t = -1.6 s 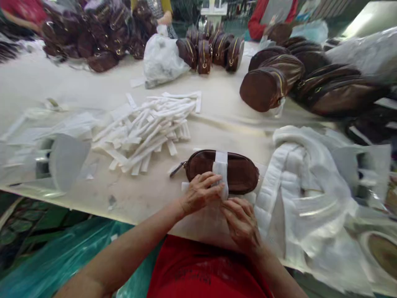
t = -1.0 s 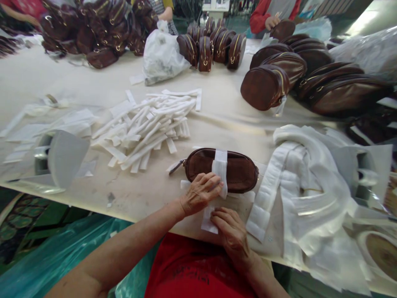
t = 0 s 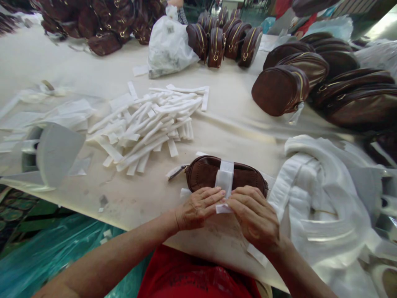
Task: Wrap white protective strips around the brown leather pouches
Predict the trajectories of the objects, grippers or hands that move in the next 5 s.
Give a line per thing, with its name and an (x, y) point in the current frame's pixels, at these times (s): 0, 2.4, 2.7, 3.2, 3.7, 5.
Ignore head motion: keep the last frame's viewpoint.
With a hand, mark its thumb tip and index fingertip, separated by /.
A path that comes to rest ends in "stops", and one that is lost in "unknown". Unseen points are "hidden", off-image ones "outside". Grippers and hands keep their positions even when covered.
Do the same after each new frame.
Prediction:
brown leather pouch: (226, 180) (209, 177) (213, 177) (225, 181) (229, 184) (230, 205)
white protective wrap strip: (225, 180) (214, 178) (216, 178) (228, 181) (229, 182) (227, 203)
left hand: (215, 209)/(226, 204) (229, 198)/(234, 191) (226, 196)/(233, 191) (226, 198)/(229, 191) (225, 198)/(227, 193) (186, 207)/(179, 193)
right hand: (236, 207)/(223, 208) outside outside (238, 183)/(240, 189) (225, 172)/(229, 168) (261, 234)/(279, 212)

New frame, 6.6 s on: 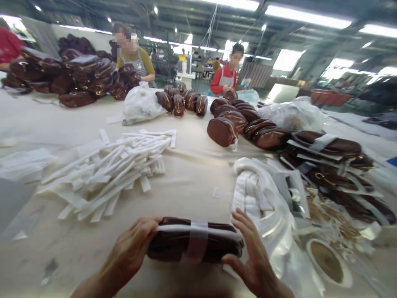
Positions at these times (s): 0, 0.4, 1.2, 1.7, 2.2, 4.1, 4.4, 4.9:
brown leather pouch: (195, 241) (194, 230) (312, 145) stops
brown leather pouch: (222, 132) (222, 132) (222, 132) (222, 132) (221, 136) (191, 215) (164, 216) (169, 216)
white protective wrap strip: (198, 241) (195, 228) (317, 145) stops
right hand: (226, 252)/(230, 225) (222, 241)/(225, 233) (293, 158)/(293, 159) (243, 136)/(244, 134) (228, 139)/(231, 137) (198, 195)/(189, 193) (188, 217)/(178, 207) (185, 217)/(181, 211)

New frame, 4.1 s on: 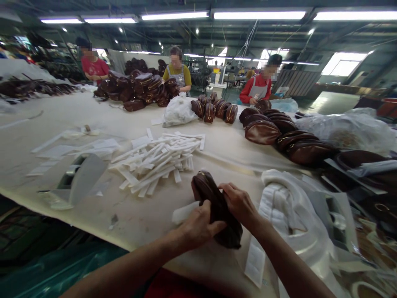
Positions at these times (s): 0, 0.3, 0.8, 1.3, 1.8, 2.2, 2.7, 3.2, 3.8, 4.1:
brown leather pouch: (216, 209) (194, 203) (196, 204) (198, 202) (208, 208) (205, 206) (202, 204) (203, 205) (208, 212) (212, 213)
thin white foam strip: hidden hidden (175, 172) (182, 165) (203, 196) (203, 191) (202, 193) (202, 193) (209, 202) (211, 203)
left hand: (221, 223)/(215, 214) (215, 226)/(218, 219) (175, 170)/(173, 167) (186, 169)/(186, 169) (206, 198)/(205, 195) (197, 192)/(198, 192) (200, 202)/(202, 187) (201, 202)/(200, 188) (212, 215)/(210, 197) (210, 213)/(209, 198)
right hand: (225, 192)/(217, 189) (216, 208)/(208, 197) (213, 207)/(210, 202) (213, 209)/(218, 192) (219, 208)/(218, 194) (218, 207)/(218, 194) (215, 208)/(214, 193) (214, 204)/(212, 189) (225, 214)/(222, 198) (242, 214)/(239, 204)

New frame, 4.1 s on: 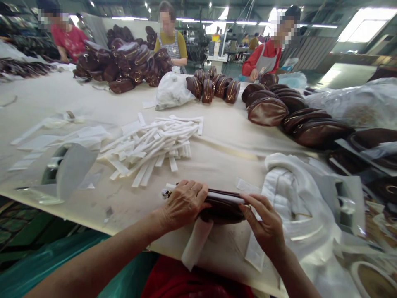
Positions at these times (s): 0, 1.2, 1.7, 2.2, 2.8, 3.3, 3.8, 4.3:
white protective wrap strip: hidden hidden hidden hidden (276, 213) (262, 212) (260, 200) (228, 166)
left hand: (209, 204)/(206, 189) (208, 200)/(208, 190) (204, 202)/(215, 192) unknown
right hand: (244, 205)/(241, 194) (217, 202)/(214, 188) (225, 211)/(224, 194) (380, 286)/(371, 279) (263, 189)/(262, 193) (254, 194)/(257, 198) (264, 180)/(263, 184) (229, 177)/(225, 176)

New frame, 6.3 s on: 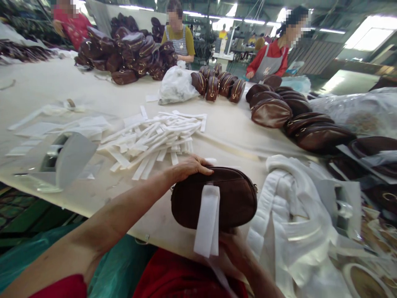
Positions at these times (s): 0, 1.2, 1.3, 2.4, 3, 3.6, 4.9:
white protective wrap strip: hidden (221, 166) (221, 164) (221, 159) (221, 159) (221, 159) (218, 184)
left hand: (216, 175)/(218, 172) (220, 180)/(215, 179) (220, 181)/(214, 177) (218, 180)/(213, 172) (216, 199)/(216, 176) (216, 199)/(216, 176) (206, 215)/(218, 200)

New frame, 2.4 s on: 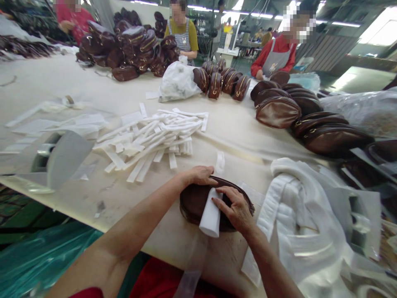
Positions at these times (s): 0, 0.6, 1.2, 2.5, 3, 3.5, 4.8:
white protective wrap strip: (220, 163) (220, 163) (221, 161) (216, 192) (215, 190) (215, 193) (218, 194)
left hand: (218, 185)/(213, 176) (214, 207)/(216, 180) (214, 207)/(215, 180) (202, 226)/(216, 209) (201, 220)/(212, 213) (201, 223)/(210, 219) (211, 234)/(216, 234)
right hand: (214, 198)/(214, 192) (221, 201)/(216, 191) (213, 164)/(216, 167) (227, 229)/(212, 207) (227, 224)/(211, 214) (227, 226)/(211, 215) (226, 228)/(211, 217)

